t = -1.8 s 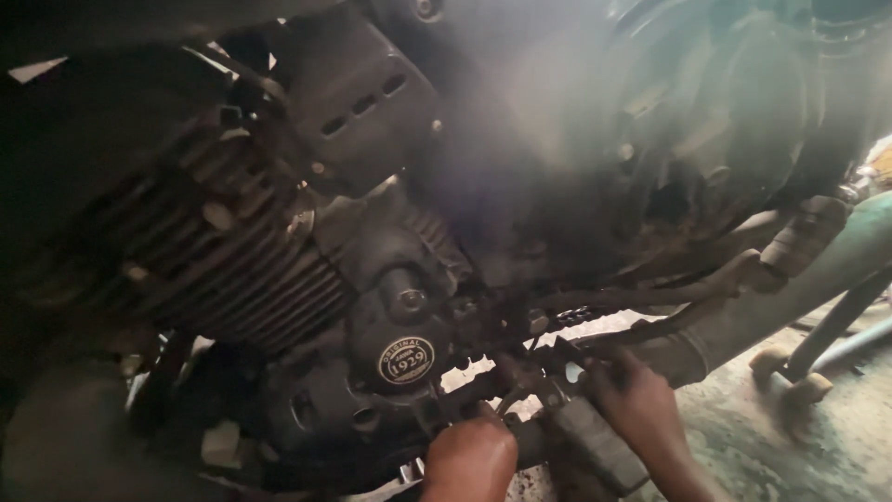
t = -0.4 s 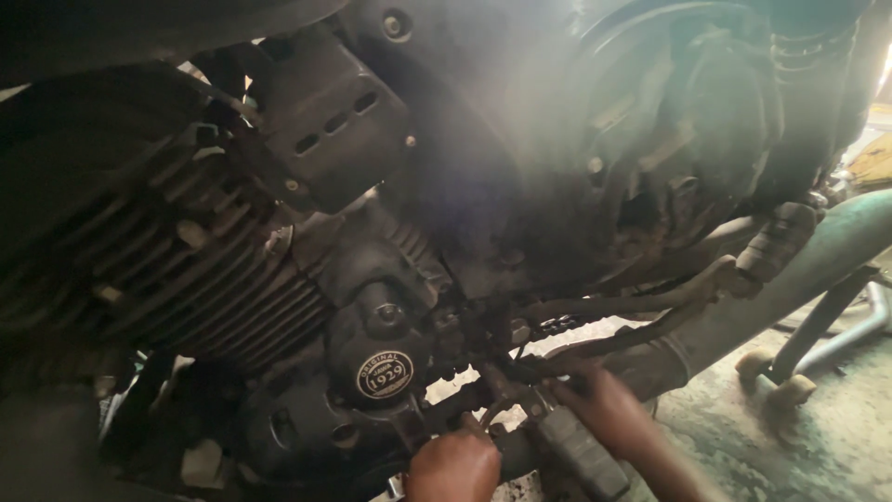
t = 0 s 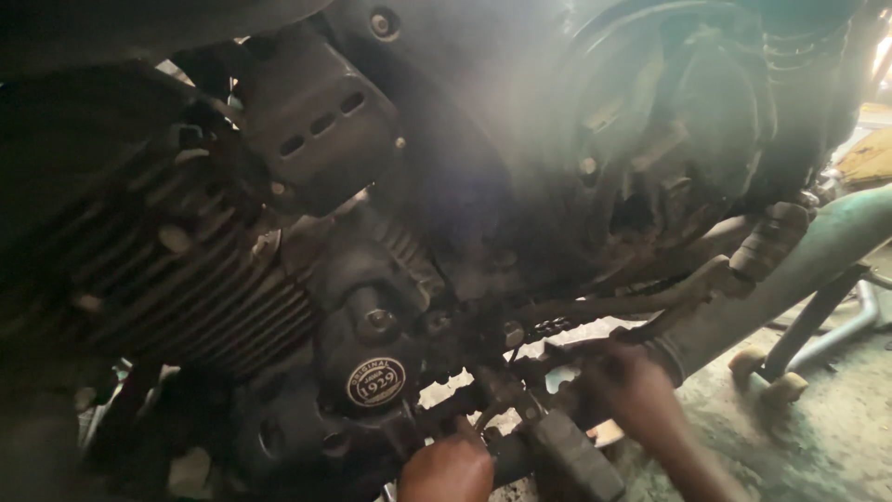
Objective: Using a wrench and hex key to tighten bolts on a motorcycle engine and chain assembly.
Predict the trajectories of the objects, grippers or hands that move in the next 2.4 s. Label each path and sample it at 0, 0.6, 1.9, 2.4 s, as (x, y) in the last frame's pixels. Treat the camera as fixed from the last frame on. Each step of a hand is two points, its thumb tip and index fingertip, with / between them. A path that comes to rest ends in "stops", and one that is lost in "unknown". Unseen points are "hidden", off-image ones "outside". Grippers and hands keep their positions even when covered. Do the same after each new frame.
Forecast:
dark metal wrench: (552, 364) (569, 377) (566, 360) (555, 375)
right hand: (585, 371)/(588, 359) (609, 395)/(593, 375) (586, 383)/(582, 368) (584, 406)/(565, 395)

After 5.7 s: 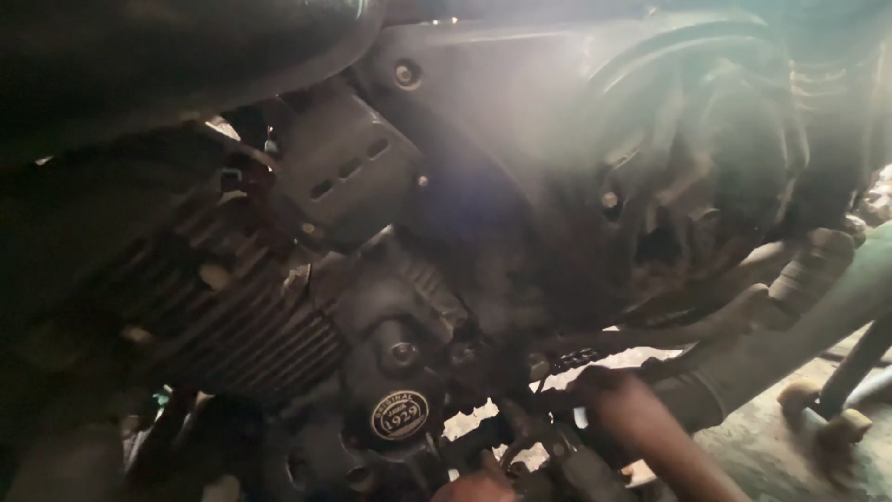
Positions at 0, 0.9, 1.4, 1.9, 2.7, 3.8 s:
dark metal wrench: (560, 399) (574, 405) (573, 405) (568, 395) (555, 399) (538, 410)
right hand: (586, 398)/(574, 396) (593, 422)/(580, 401) (606, 430)/(585, 394) (603, 410)/(581, 380) (580, 414)/(560, 389) (536, 420)/(551, 400)

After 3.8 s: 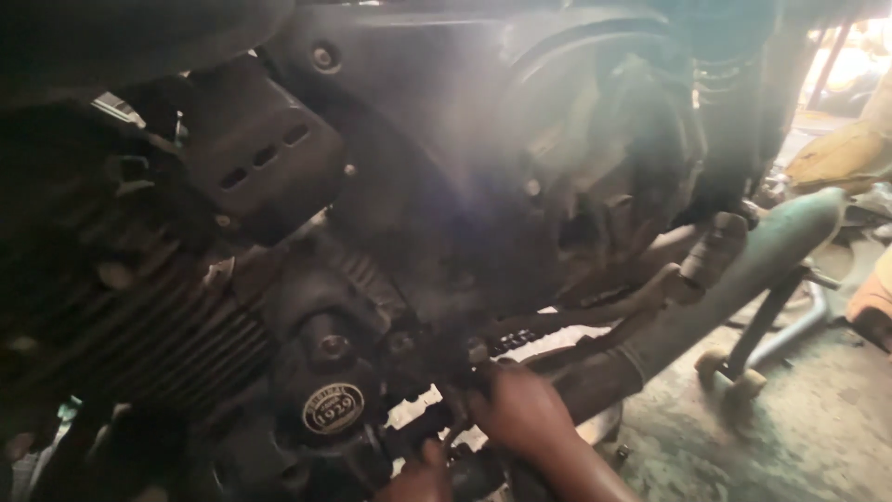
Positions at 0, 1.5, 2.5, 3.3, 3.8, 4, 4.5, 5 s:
dark metal wrench: (471, 382) (493, 375) (491, 367) (481, 383) (488, 383) (492, 386) (399, 382) (414, 420)
left hand: (431, 452)/(410, 441) (410, 485)/(411, 481) (406, 474)/(404, 469) (408, 493)/(401, 486) (409, 481)/(398, 484) (407, 483)/(403, 478) (392, 501)/(382, 488) (332, 442)/(326, 378)
right hand: (468, 392)/(483, 371) (502, 359)/(514, 339) (499, 351)/(505, 338) (494, 377)/(496, 358) (501, 374)/(506, 356) (504, 375)/(506, 366) (392, 402)/(398, 365) (412, 472)/(397, 418)

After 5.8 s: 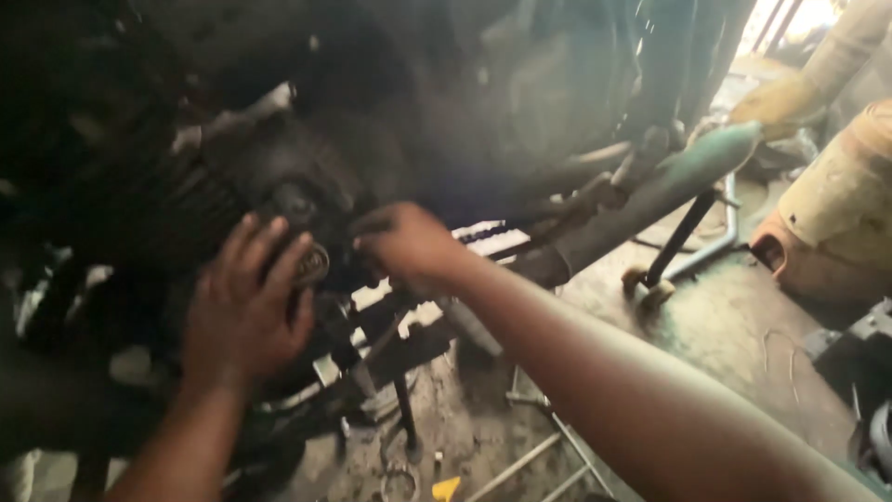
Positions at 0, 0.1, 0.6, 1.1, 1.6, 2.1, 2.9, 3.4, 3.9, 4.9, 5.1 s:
dark metal wrench: (358, 240) (361, 253) (359, 265) (360, 233) (366, 264) (362, 265) (357, 258) (381, 273) (373, 278) (354, 261) (363, 278)
left hand: (307, 299)/(306, 245) (306, 293)/(306, 240) (323, 279)/(302, 236) (321, 288)/(299, 230) (318, 288)/(299, 230) (314, 288)/(292, 231) (309, 290)/(290, 233) stops
right hand: (359, 248)/(356, 239) (360, 247)/(355, 235) (355, 304)/(353, 254) (362, 244)/(362, 233) (384, 328)/(356, 269) (354, 310)/(348, 267) (358, 300)/(349, 262) (394, 309)/(378, 296) (392, 326)/(360, 293) (359, 295)/(363, 262) (366, 328)/(361, 293)

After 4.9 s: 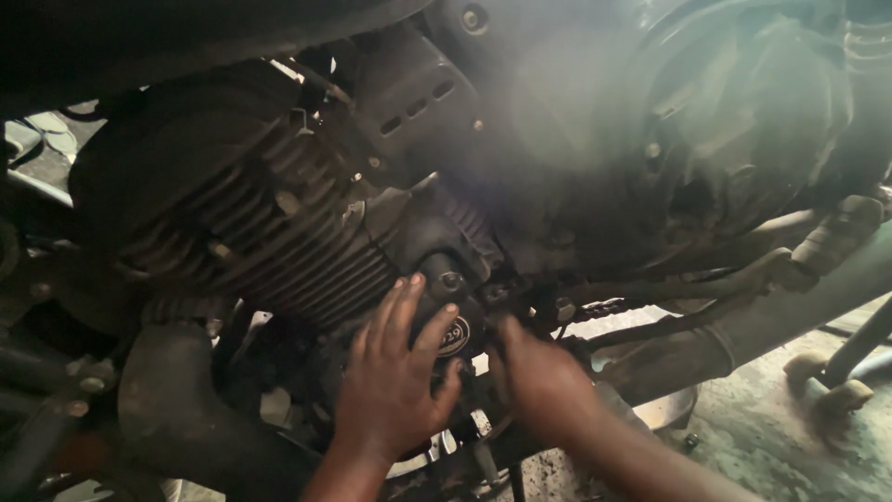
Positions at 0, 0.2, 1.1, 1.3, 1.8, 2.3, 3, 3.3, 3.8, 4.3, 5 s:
dark metal wrench: (491, 326) (494, 341) (502, 333) (493, 331) (500, 329) (542, 329) (533, 333) (544, 323) (530, 327) stops
right hand: (494, 362)/(499, 328) (494, 394)/(491, 356) (505, 388)/(501, 342) (500, 381)/(498, 335) (512, 389)/(495, 335) (563, 347)/(568, 320) (552, 344)/(560, 323) (557, 345)/(555, 333) (545, 344)/(542, 319) (546, 347)/(541, 320) (551, 352)/(549, 326)

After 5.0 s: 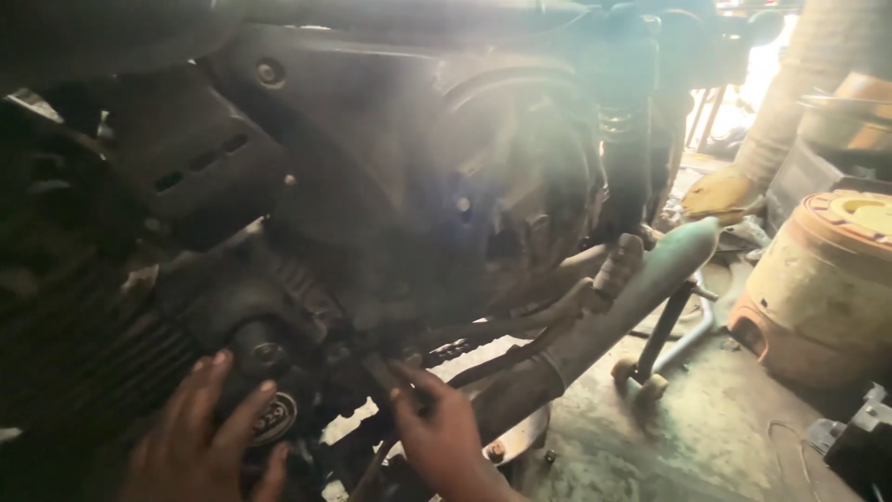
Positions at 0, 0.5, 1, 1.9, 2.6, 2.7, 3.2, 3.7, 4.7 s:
dark metal wrench: (381, 372) (387, 378) (364, 392) (339, 362) (344, 390) (359, 380) (379, 397) (375, 394) (380, 418)
left hand: (279, 447)/(262, 384) (290, 440)/(274, 371) (290, 438)/(272, 376) (286, 437)/(271, 373) (283, 438)/(264, 375) (282, 439)/(262, 375) (278, 437)/(260, 375) (277, 436)/(259, 372) (290, 447)/(235, 377)
right hand: (397, 396)/(395, 368) (402, 392)/(400, 372) (362, 419)/(378, 378) (333, 392)/(347, 347) (360, 456)/(339, 399) (370, 443)/(355, 393) (385, 467)/(357, 420) (362, 455)/(353, 416) (387, 440)/(369, 407)

